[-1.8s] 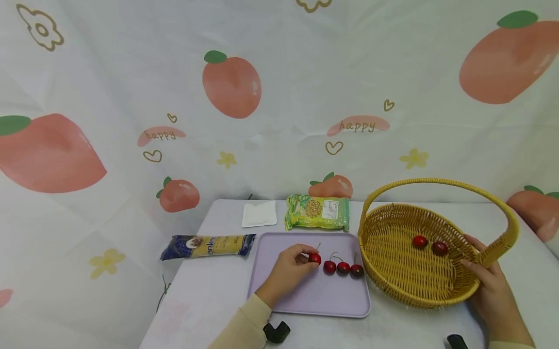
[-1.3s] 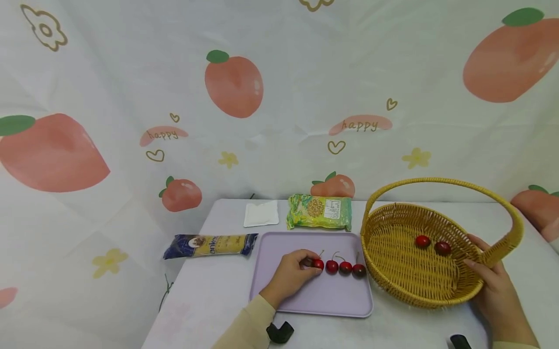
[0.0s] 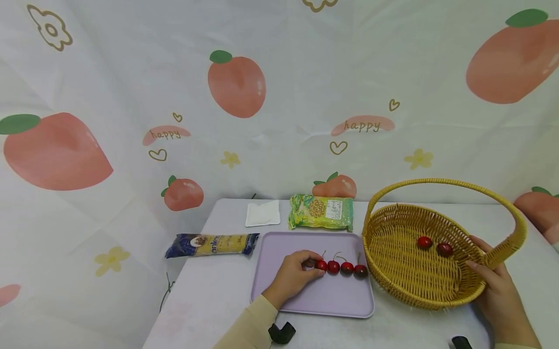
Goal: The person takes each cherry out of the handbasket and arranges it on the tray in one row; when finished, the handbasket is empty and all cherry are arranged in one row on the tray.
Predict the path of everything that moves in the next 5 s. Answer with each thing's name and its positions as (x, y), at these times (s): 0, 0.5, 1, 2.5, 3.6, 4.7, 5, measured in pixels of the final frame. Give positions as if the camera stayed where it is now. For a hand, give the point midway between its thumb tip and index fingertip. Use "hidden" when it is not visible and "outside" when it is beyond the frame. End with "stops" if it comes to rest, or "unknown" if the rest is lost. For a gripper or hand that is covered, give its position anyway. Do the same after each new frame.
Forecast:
left hand: (322, 269) (323, 267) (322, 255) (414, 231) (433, 251) (432, 251) (432, 244)

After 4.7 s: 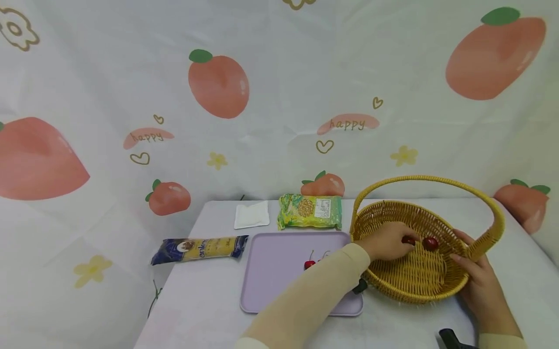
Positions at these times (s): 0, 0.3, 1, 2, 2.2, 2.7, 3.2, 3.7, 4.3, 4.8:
red cherry: (409, 240) (408, 234) (383, 247) (296, 242) (290, 248) (289, 261) (297, 266) stops
left hand: (418, 246) (418, 239) (390, 253) (300, 245) (293, 250) (290, 263) (299, 270) (301, 269) (298, 262) (312, 245)

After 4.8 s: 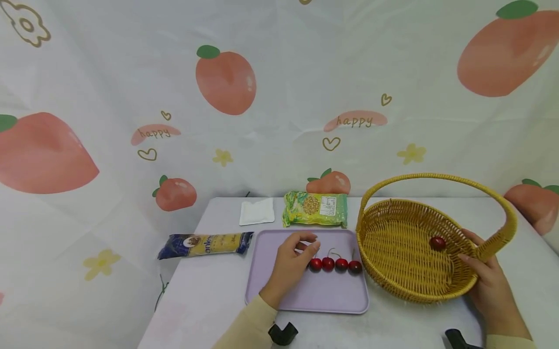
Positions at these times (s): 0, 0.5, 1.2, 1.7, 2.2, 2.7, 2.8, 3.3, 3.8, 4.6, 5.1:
dark red cherry: (438, 243) (438, 243) (438, 243) (438, 243) (439, 242) (436, 249) (435, 249) (435, 240) (431, 239) (380, 242) (339, 244)
left hand: (318, 243) (365, 227) (422, 215) (441, 218) (443, 240) (443, 258) (443, 257) (444, 247) (442, 243) (388, 245) (345, 246)

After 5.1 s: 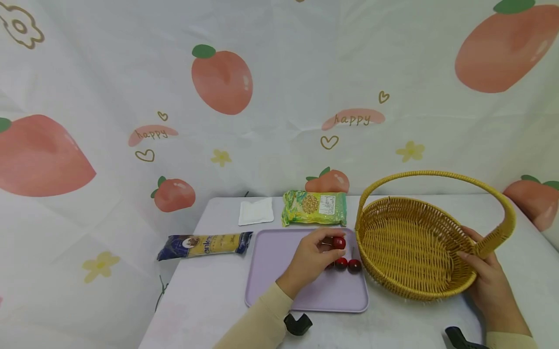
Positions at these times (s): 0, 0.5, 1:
dark red cherry: (338, 243) (303, 247) (288, 256)
left hand: (344, 245) (306, 249) (290, 259)

